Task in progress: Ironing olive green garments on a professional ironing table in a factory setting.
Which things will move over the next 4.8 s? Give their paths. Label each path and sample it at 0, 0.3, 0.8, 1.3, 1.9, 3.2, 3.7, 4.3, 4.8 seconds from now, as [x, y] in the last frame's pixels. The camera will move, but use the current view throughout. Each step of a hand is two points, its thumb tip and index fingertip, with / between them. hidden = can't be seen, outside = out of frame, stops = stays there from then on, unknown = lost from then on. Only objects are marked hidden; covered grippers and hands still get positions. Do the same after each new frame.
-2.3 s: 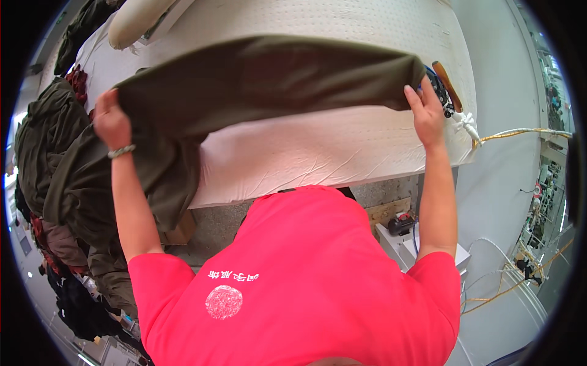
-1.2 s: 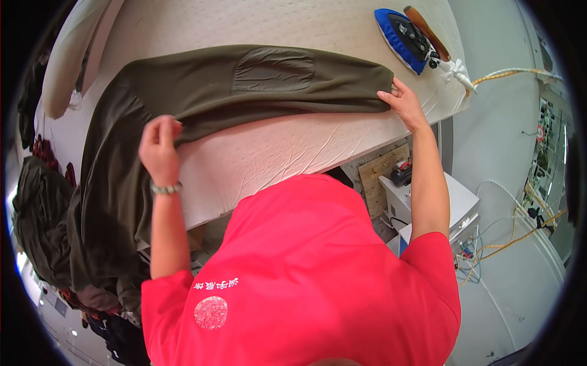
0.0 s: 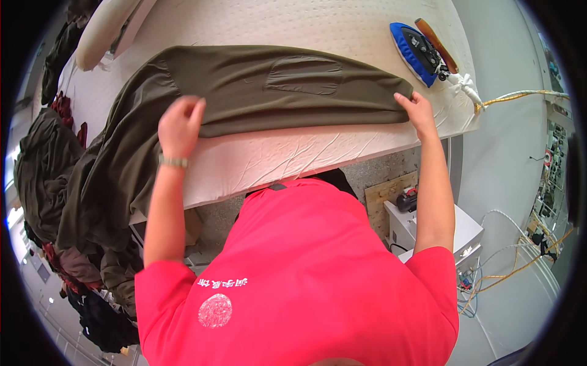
olive green fleece jacket: [206, 91] [205, 103] [219, 93] [198, 100] [184, 109] [203, 100] [204, 106] [215, 106] [222, 106]
left hand: [202, 100]/[196, 99] [214, 55]/[217, 46] [212, 42]/[213, 38] [301, 140]/[301, 124] [239, 133]/[246, 122] [262, 93]/[256, 70] [386, 113]/[386, 87] [346, 126]/[343, 107] [337, 113]/[338, 113]
right hand: [395, 97]/[397, 93] [397, 85]/[399, 86] [397, 88]/[403, 95] [320, 140]/[323, 122] [316, 141]/[318, 125] [400, 99]/[400, 95] [395, 106]/[391, 91] [399, 104]/[402, 90] [381, 109]/[383, 107]

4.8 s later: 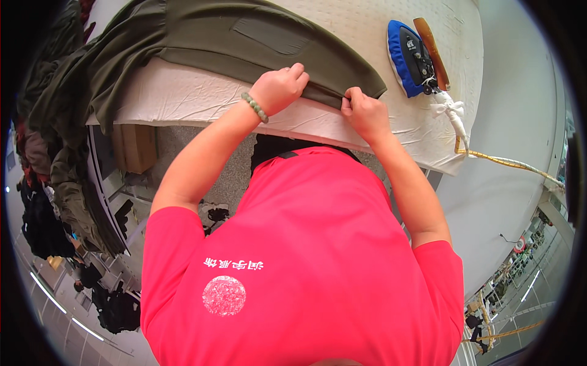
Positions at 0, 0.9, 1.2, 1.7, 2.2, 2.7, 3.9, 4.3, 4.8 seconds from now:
olive green fleece jacket: [188, 35] [189, 29] [243, 46] [243, 46] [243, 46] [243, 46] [243, 46] [199, 73] [180, 42]
blue steam iron with wooden handle: [414, 58] [414, 58] [414, 58] [420, 56] [319, 69] [252, 53] [260, 44] [387, 28] [408, 51]
left hand: [295, 82]/[295, 82] [307, 102]/[309, 90] [322, 104]/[325, 71] [365, 137]/[375, 99] [268, 96]/[265, 83] [189, 75]/[186, 68] outside [143, 6]/outside outside
right hand: [347, 98]/[349, 96] [338, 110]/[337, 98] [365, 122]/[362, 105] [423, 52]/[433, 54] [329, 65]/[335, 42] [249, 47]/[258, 34] [262, 41]/[281, 31] [390, 17]/[403, 32] [329, 41]/[340, 24]

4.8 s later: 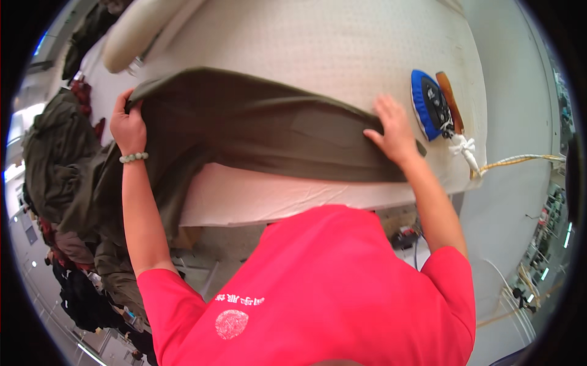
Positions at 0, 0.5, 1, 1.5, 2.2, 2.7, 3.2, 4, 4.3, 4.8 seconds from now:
olive green fleece jacket: [202, 124] [162, 32] [254, 106] [232, 106] [247, 61] [294, 100] [327, 57] outside outside [306, 86]
right hand: [373, 122]/[380, 103] [400, 208]/[407, 198] [419, 121]/[431, 98] [332, 151]/[324, 137] [409, 88]/[401, 103] [379, 187]/[377, 185] [520, 247]/[521, 225] unknown

